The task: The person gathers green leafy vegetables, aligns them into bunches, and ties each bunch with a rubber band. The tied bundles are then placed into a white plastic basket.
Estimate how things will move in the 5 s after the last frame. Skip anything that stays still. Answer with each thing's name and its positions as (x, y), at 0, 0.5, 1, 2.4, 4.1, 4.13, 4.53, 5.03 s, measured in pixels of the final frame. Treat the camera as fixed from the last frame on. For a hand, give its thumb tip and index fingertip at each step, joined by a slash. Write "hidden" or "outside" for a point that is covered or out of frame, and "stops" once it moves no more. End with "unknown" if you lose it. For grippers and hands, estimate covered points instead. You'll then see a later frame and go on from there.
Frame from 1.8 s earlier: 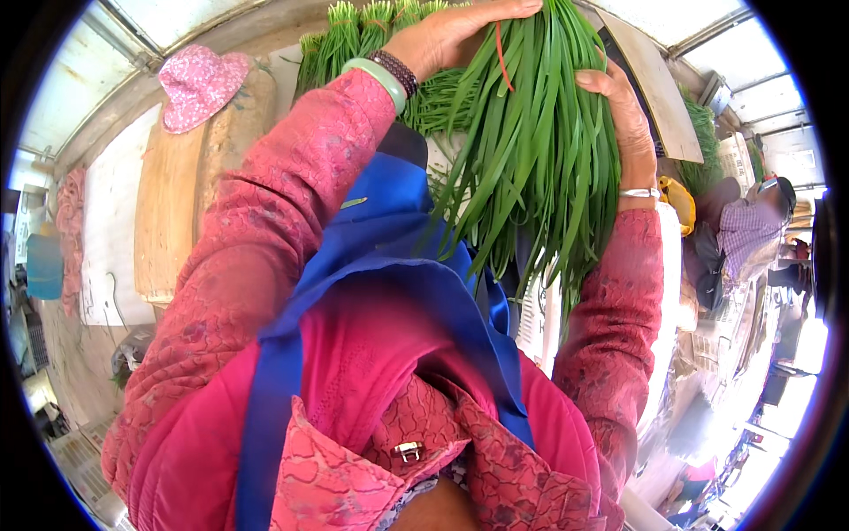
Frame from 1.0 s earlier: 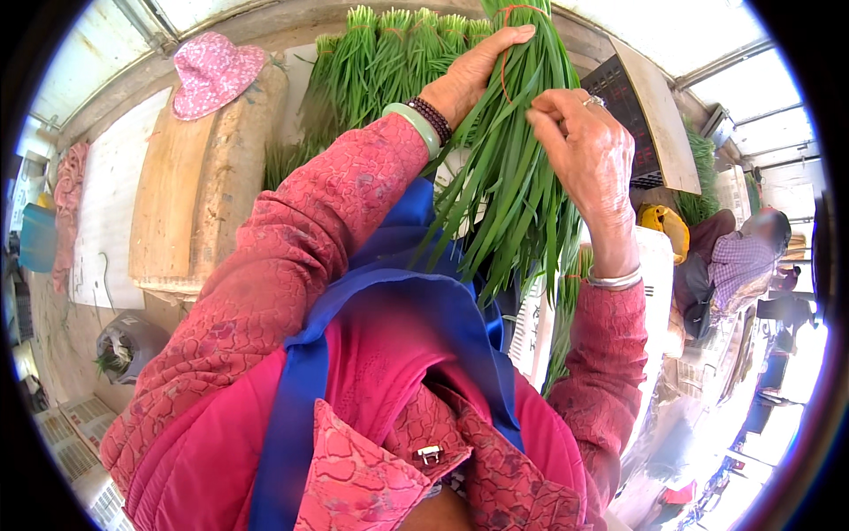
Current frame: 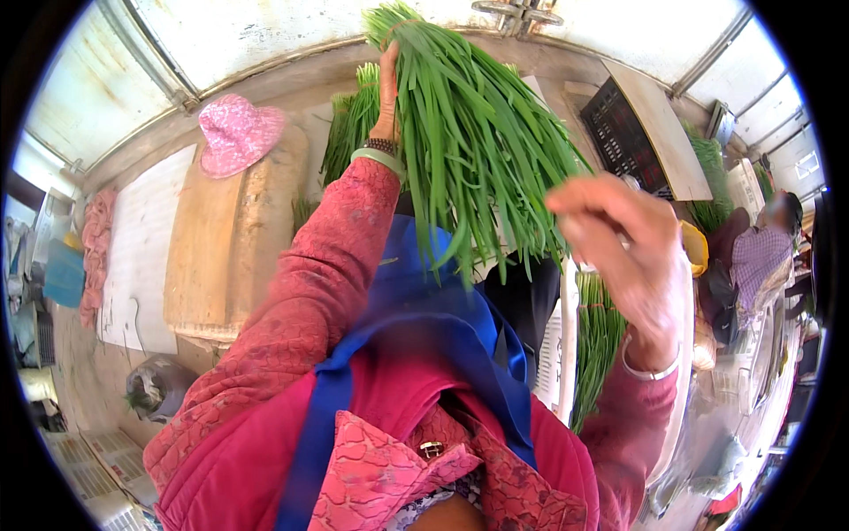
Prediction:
tied bunch of green chives: (471, 133) (478, 147) (481, 149) (536, 241) (611, 377) stops
left hand: (394, 39)/(437, 35) (427, 53)/(467, 54) (425, 54)/(459, 52) (582, 191)/(584, 197) (638, 254)/(631, 264) (636, 252)/(629, 262) (625, 248)/(619, 256) (624, 254)/(618, 260)
right hand: (568, 227)/(555, 213) (542, 175)/(528, 149) (541, 193)/(537, 185) (633, 234)/(608, 192) (606, 433)/(626, 412) (607, 432)/(627, 412) (633, 403)/(632, 402) (630, 401)/(631, 399)

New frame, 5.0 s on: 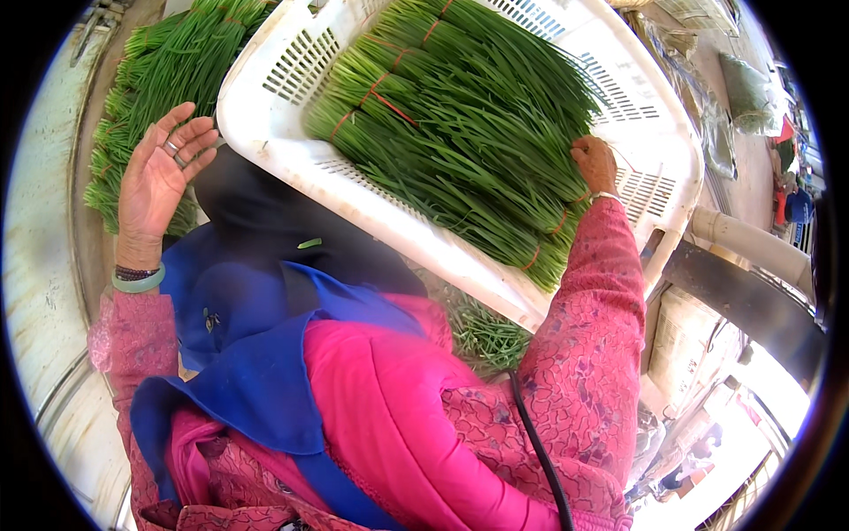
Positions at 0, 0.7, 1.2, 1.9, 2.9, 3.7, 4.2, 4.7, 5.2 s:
right hand: (577, 149)/(577, 142) (582, 144)/(585, 139) (588, 152)/(587, 143) (570, 148)/(572, 141) (632, 189)/(623, 184) (533, 194)/(542, 196) (467, 173)/(465, 166) (99, 287)/(57, 214) (517, 141)/(544, 107)

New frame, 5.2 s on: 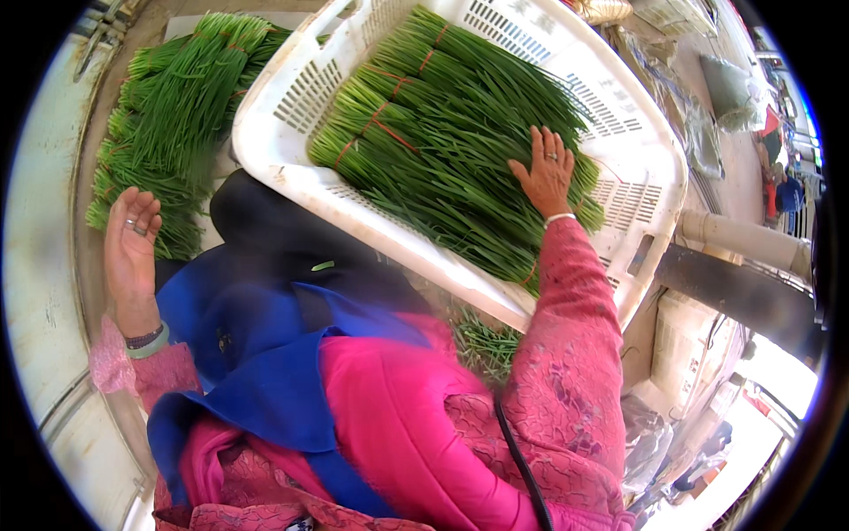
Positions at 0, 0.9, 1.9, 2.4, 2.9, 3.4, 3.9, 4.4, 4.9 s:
tied bunch of green chives: (207, 90) (207, 90) (207, 90) (207, 90) (207, 90) (201, 100) (139, 103) (66, 326) (81, 343)
left hand: (116, 207)/(132, 188) (150, 194)/(166, 182) (89, 327)/(95, 305) (98, 391)/(74, 377) (85, 327)/(80, 317) (79, 294)/(77, 286) (67, 329)/(59, 313) unknown
right hand: (514, 161)/(537, 129) (569, 176)/(574, 174) (530, 200)/(549, 182) (108, 52)/(110, 25) (146, 71)/(166, 66) (160, 63)/(177, 62) (86, 120)/(101, 93) unknown

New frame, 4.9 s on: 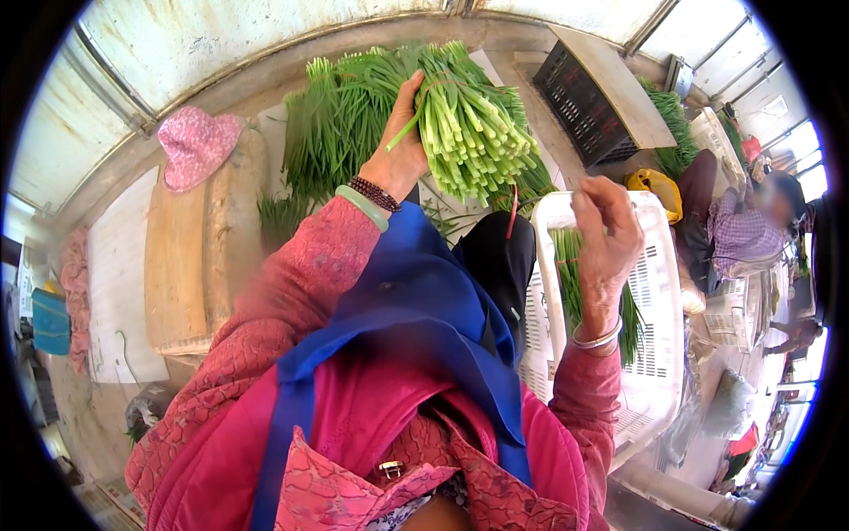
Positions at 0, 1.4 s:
tied bunch of green chives: (462, 122) (399, 130)
left hand: (415, 70)/(452, 81) (354, 101)/(400, 91)
right hand: (579, 195)/(584, 180) (453, 159)/(458, 144)

